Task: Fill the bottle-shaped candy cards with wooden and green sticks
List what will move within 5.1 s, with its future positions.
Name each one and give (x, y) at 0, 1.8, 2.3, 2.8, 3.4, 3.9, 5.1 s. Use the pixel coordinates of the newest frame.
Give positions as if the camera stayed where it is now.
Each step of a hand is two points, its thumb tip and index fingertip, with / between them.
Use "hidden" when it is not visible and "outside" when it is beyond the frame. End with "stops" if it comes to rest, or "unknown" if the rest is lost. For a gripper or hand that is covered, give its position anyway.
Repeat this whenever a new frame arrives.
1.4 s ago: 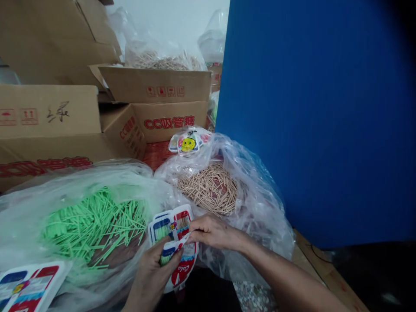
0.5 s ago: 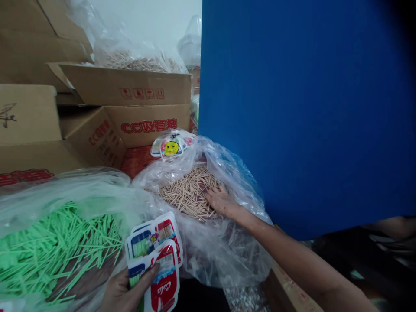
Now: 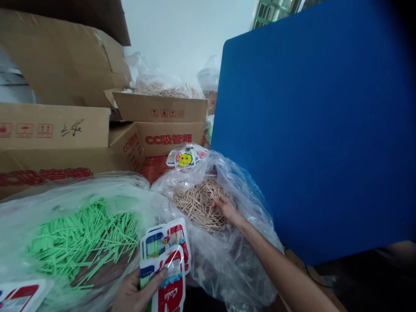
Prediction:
bottle-shaped cola candy card: (165, 283) (163, 303) (164, 302) (172, 298) (178, 289) (179, 290) (165, 262)
small bunch of wooden sticks: (216, 199) (218, 207) (219, 204) (217, 211) (190, 230) (192, 232) (177, 244)
left hand: (167, 270)/(167, 267) (167, 276)/(170, 273) (167, 277)/(169, 274) (174, 272)/(178, 269) (181, 269)/(183, 263) (182, 270)/(185, 264) (171, 245)/(169, 243)
right hand: (214, 198)/(212, 204) (215, 211)/(214, 214) (214, 204)/(216, 207) (216, 206)/(216, 206) (192, 222)/(191, 220) (193, 226)/(193, 223) (175, 254)/(173, 238)

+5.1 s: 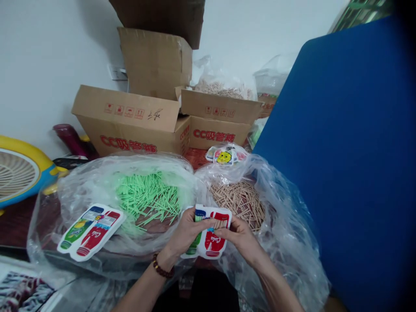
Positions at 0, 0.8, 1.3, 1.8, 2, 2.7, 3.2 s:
bottle-shaped cola candy card: (209, 232) (203, 236) (203, 237) (202, 237) (202, 239) hidden hidden
stack of filled candy cards: hidden hidden (201, 231) (200, 231) (200, 234) (199, 240) (199, 245)
left hand: (216, 221)/(213, 219) (213, 227)/(212, 225) (191, 234)/(190, 212) (191, 233)/(182, 209) (191, 236)/(178, 207) (192, 251)/(188, 222) (190, 250)/(189, 236)
right hand: (218, 229)/(216, 217) (212, 233)/(209, 222) (209, 233)/(212, 228) (206, 222)/(211, 212) (207, 229)/(213, 221) (203, 253)/(202, 231) (200, 256)/(199, 238)

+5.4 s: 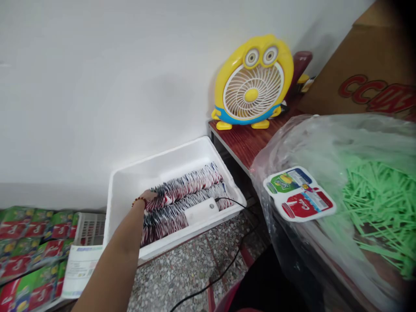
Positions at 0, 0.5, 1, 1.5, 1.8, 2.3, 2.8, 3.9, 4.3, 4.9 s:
stack of filled candy cards: (158, 197) (160, 196) (171, 204) (171, 204) hidden hidden hidden hidden hidden hidden
bottle-shaped cola candy card: (299, 193) (299, 193) (299, 193) (299, 193) (299, 193) (289, 185) (347, 207) outside outside outside
left hand: (159, 189)/(157, 188) (164, 190)/(161, 188) (217, 193)/(215, 189) (405, 246)/(404, 247) (319, 179)/(314, 175) (296, 166)/(286, 167) (375, 191)/(350, 190) outside outside outside

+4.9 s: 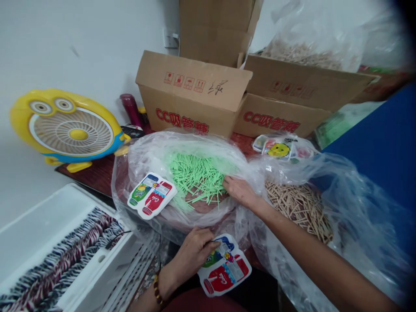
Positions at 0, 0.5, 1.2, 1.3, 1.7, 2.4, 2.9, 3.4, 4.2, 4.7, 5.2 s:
bottle-shaped cola candy card: (223, 264) (226, 266) (228, 268) (227, 268) (226, 265) (229, 264) (228, 263) (231, 261) (243, 240) (249, 218) (263, 215)
small bunch of green sticks: hidden (225, 180) (222, 192) (219, 195) (219, 185) (224, 179) (220, 199) (253, 207) (251, 208) (243, 209) hidden
left hand: (220, 242)/(213, 253) (218, 245)/(212, 257) (219, 249)/(212, 261) (219, 249)/(212, 261) (219, 250)/(212, 261) (221, 249)/(215, 262) (221, 248)/(214, 263) (223, 233)/(221, 242) (235, 214)/(235, 215) (236, 202)/(238, 203) (259, 210)/(256, 203)
right hand: (227, 188)/(225, 189) (223, 184)/(221, 187) (225, 200)/(220, 203) (223, 204)/(219, 207) (219, 190)/(215, 192) (219, 184)/(216, 186) (217, 201)/(214, 204) (258, 202)/(252, 198) (260, 211)/(246, 190) (264, 207)/(251, 202) (274, 200)/(265, 195)

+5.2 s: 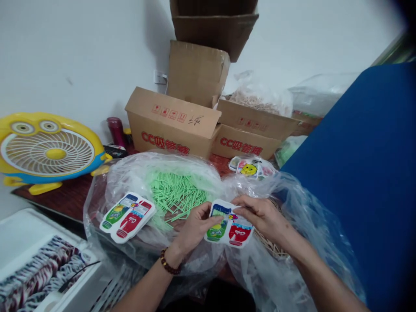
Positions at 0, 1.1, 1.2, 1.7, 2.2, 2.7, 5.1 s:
bottle-shaped cola candy card: (229, 224) (258, 238) (260, 243) (251, 275) (242, 270) (238, 274) (240, 283)
left hand: (224, 217)/(223, 213) (263, 229)/(255, 220) (270, 235)/(259, 225) (259, 265)/(254, 269) (249, 261)/(241, 265) (244, 262)/(237, 267) (248, 268)/(242, 273)
right hand: (236, 209)/(230, 206) (265, 224)/(261, 227) (265, 227)/(262, 230) (259, 259)/(260, 268) (270, 230)/(265, 230) (263, 226)/(259, 225) (273, 223)/(268, 223)

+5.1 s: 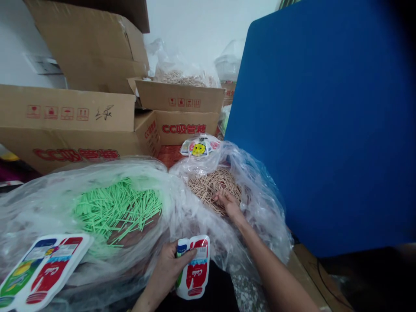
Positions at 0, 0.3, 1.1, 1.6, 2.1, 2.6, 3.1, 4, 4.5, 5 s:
bottle-shaped cola candy card: (192, 266) (193, 259) (205, 251) (205, 246) (203, 234) (201, 225) (199, 220) (191, 224) (187, 226) (180, 232)
small bunch of wooden sticks: (220, 198) (228, 189) (216, 203) (218, 207) (213, 209) (207, 217) (206, 211) (197, 214) hidden hidden
left hand: (197, 248)/(196, 253) (196, 243)/(198, 248) (207, 235)/(208, 237) (207, 234)/(208, 233) (207, 223)/(208, 222) (203, 215)/(202, 215) (199, 217)/(196, 208) (197, 217)/(196, 213) (194, 215)/(193, 212) (187, 221)/(187, 219)
right hand: (219, 192)/(217, 194) (228, 183)/(227, 184) (216, 198)/(214, 197) (216, 203)/(215, 201) (214, 205)/(210, 197) (208, 216)/(205, 207) (201, 220)/(200, 213) (199, 221)/(202, 222) (208, 211)/(209, 216) (223, 210)/(221, 213)

